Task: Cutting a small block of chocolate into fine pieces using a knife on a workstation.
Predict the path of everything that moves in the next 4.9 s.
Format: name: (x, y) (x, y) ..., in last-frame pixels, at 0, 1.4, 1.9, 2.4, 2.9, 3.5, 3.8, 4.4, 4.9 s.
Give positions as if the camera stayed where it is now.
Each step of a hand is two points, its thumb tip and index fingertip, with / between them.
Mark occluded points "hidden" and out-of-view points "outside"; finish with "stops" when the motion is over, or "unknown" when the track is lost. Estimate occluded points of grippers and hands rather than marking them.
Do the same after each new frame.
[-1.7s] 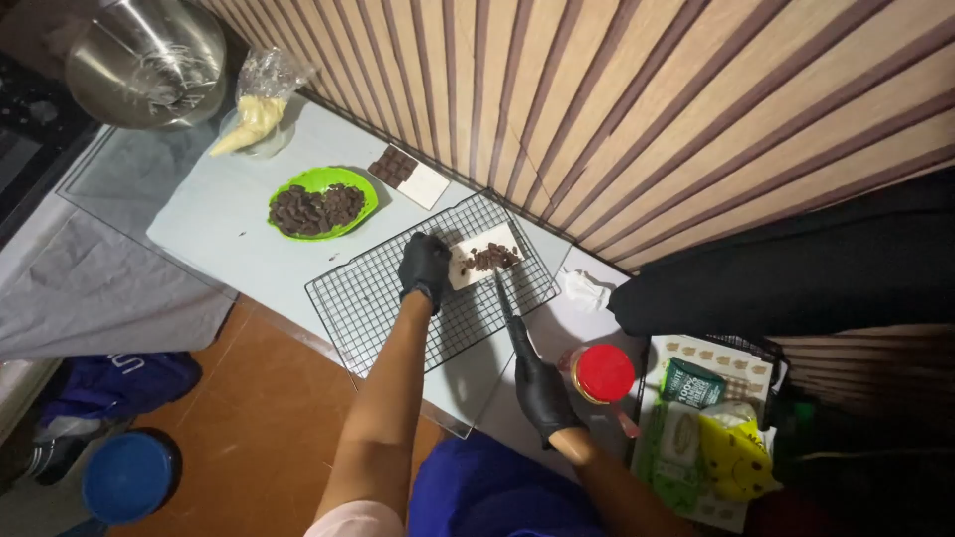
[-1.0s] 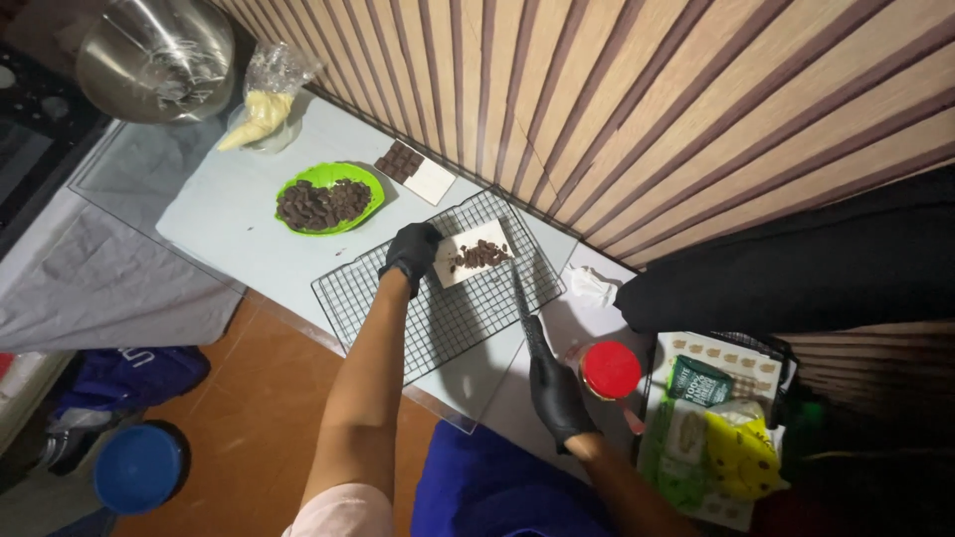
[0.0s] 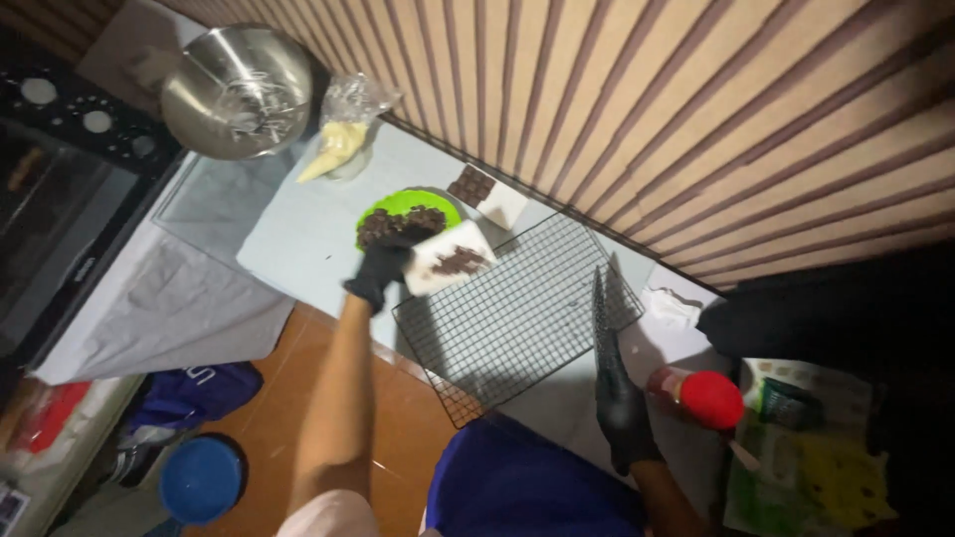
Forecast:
kitchen knife with black handle: (600, 310) (469, 239) (468, 241) (591, 294) (610, 331) (601, 320) (593, 307) (596, 305) (587, 304)
small white cutting card: (449, 258) (402, 214) (383, 198) (538, 297) (547, 299) stops
bunch of chopped chocolate bits: (458, 263) (432, 217) (428, 220) hidden hidden hidden hidden hidden hidden
left hand: (417, 247)/(419, 235) (375, 185)/(376, 184) (354, 175)/(352, 169) (502, 300)/(514, 280) (484, 300)/(462, 267) (477, 229)/(439, 197) (476, 241)/(441, 202) (444, 240)/(407, 218) (438, 241)/(405, 211)
right hand: (603, 377)/(611, 332) (472, 283)/(464, 252) (480, 284)/(468, 239) (607, 341)/(599, 344) (621, 391)/(626, 351) (610, 388)/(618, 344) (603, 379)/(609, 334) (605, 371)/(613, 331) (598, 371)/(606, 327)

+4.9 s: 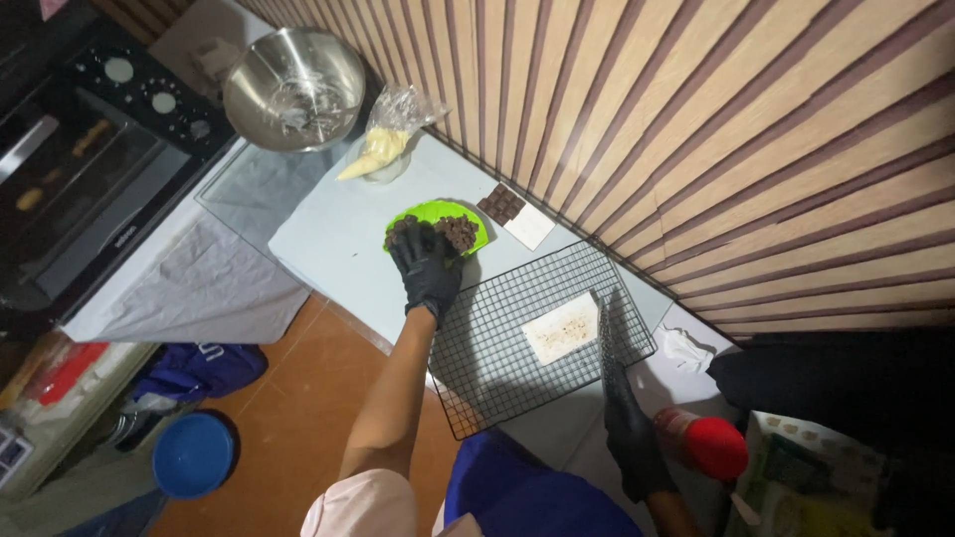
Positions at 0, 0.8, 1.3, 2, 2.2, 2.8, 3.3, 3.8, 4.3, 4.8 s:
left hand: (464, 256)/(436, 223) (454, 237)/(436, 209) (455, 232)/(433, 198) (457, 233)/(433, 203) (461, 238)/(430, 198) (419, 209)/(415, 211) (446, 225)/(430, 205) (455, 237)/(435, 204) (444, 221)/(415, 201) (471, 216)/(450, 214)

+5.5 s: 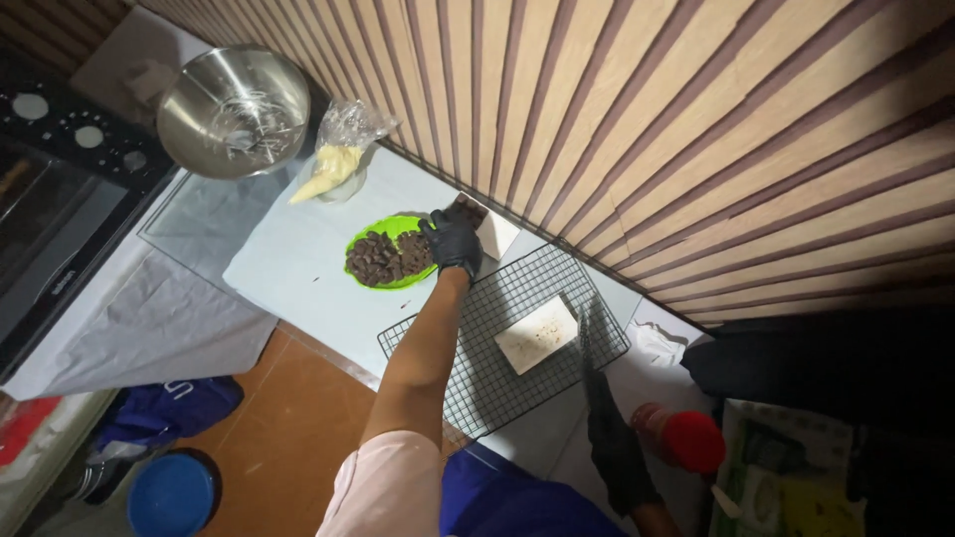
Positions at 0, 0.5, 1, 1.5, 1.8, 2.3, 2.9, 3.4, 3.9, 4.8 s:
kitchen knife with black handle: (585, 348) (588, 349) (583, 364) (572, 365) (557, 366) (556, 358) (554, 363) (554, 357) (584, 320) (579, 342)
small white cutting card: (536, 334) (536, 334) (536, 334) (536, 334) (536, 334) (536, 334) (536, 334) (536, 334) (546, 336) (610, 346)
small chocolate block: hidden hidden (510, 340) (534, 341) (535, 341) (535, 336) (538, 338) (540, 345) (530, 340) (559, 324)
left hand: (466, 236)/(472, 209) (474, 231)/(485, 209) (512, 345)/(511, 335) (537, 353)/(529, 329) (539, 342)/(532, 333) (538, 344)/(532, 334) (536, 345)/(535, 335) (543, 360)/(540, 345) (536, 356)/(533, 338) (562, 330)/(555, 317)
right hand: (604, 420)/(593, 386) (600, 430)/(604, 383) (585, 424)/(589, 391) (582, 424)/(575, 377) (571, 417)/(564, 372) (570, 413)/(561, 366) (568, 424)/(559, 374) (571, 420)/(565, 369) (591, 382)/(591, 342) (592, 399)/(588, 373)

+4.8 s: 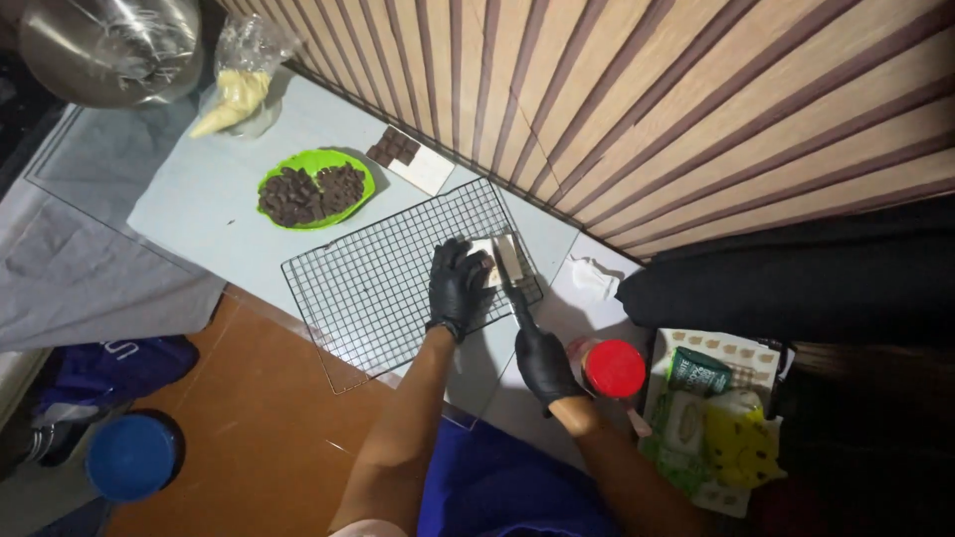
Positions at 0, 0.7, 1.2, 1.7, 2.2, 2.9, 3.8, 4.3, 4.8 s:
kitchen knife with black handle: (506, 279) (500, 283) (497, 268) (517, 272) (547, 283) (502, 278) (494, 285) stops
small chocolate block: (489, 263) (486, 263) (486, 262) (482, 254) (477, 260) (471, 269) stops
left hand: (492, 269)/(485, 255) (486, 267)/(482, 253) (485, 266)/(481, 253) (484, 265)/(485, 245) (531, 234)/(519, 232) (474, 283)/(467, 278) (473, 272)/(471, 265) stops
right hand: (518, 335)/(515, 310) (514, 341)/(505, 293) (506, 329)/(500, 275) (518, 328)/(517, 283) (544, 342)/(557, 307) (514, 333)/(506, 295) (510, 341)/(503, 297) stops

